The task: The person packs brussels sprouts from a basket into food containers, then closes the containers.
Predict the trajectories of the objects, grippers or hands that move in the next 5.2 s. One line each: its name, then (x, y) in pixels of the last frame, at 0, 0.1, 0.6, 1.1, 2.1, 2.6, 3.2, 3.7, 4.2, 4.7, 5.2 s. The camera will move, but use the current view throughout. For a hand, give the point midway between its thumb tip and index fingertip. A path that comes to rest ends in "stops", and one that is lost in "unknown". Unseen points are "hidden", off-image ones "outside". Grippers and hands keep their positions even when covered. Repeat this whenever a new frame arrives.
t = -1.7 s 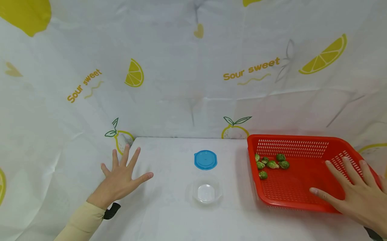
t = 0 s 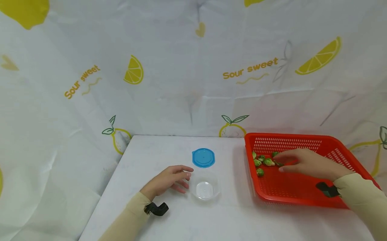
light green brussels sprout: (260, 173) (260, 173) (260, 173) (260, 172) (260, 172) (264, 169) (270, 163) (242, 159) (211, 169) (204, 176) (203, 179)
right hand: (281, 167) (279, 168) (268, 170) (265, 172) (264, 173) (269, 171) (276, 166) (247, 162) (216, 170) (208, 177) (207, 180)

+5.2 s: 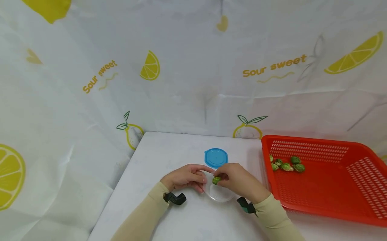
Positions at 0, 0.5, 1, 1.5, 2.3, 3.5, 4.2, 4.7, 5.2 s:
light green brussels sprout: (216, 180) (214, 182) (213, 191) stops
round green brussels sprout: (299, 167) (299, 167) (299, 167) (299, 167) (299, 167) (299, 167) (302, 164) (269, 157) (236, 166)
right hand: (221, 182) (218, 185) (220, 182) (254, 174) (312, 166) (308, 168) (308, 165) (275, 158) (241, 167)

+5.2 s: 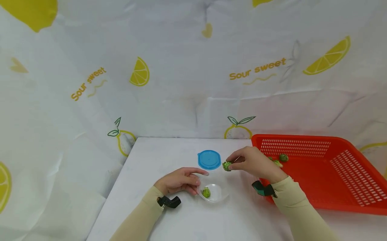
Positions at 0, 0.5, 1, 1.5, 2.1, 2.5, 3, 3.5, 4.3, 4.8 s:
round green brussels sprout: (227, 166) (215, 175) (211, 180) (212, 180) (218, 188) stops
right hand: (232, 167) (221, 176) (216, 181) (217, 181) (214, 181) (220, 177) (272, 157) (289, 155) (291, 160) (289, 160)

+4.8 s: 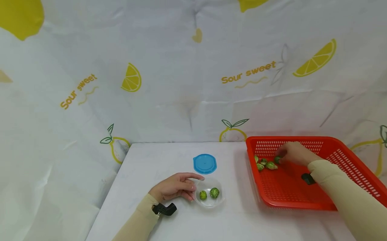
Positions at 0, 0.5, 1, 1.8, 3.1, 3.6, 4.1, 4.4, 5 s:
dark green brussels sprout: (278, 160) (281, 160) (281, 161) (229, 173) (204, 197) (211, 200) stops
right hand: (284, 161) (286, 161) (286, 163) (234, 175) (207, 199) (209, 195) (218, 189) (247, 171) (270, 156)

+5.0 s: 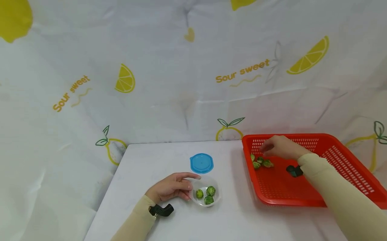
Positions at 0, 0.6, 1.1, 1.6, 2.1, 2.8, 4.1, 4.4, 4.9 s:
small green brussels sprout: (260, 161) (259, 160) (259, 160) (260, 160) (263, 157) (264, 155) (206, 184) (201, 190) (199, 194)
right hand: (266, 155) (265, 160) (264, 160) (265, 160) (268, 157) (268, 156) (210, 184) (204, 192) (202, 195)

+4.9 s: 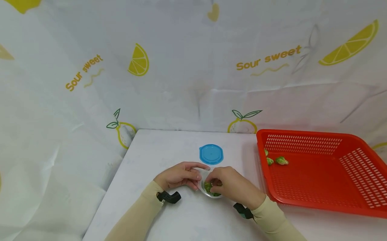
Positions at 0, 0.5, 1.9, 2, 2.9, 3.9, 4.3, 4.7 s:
pale green brussels sprout: (281, 161) (281, 161) (281, 161) (281, 161) (281, 161) (282, 155) (268, 152) (241, 154)
right hand: (213, 188) (215, 184) (286, 159) (286, 160) (287, 162) (287, 158) (273, 154) (247, 157)

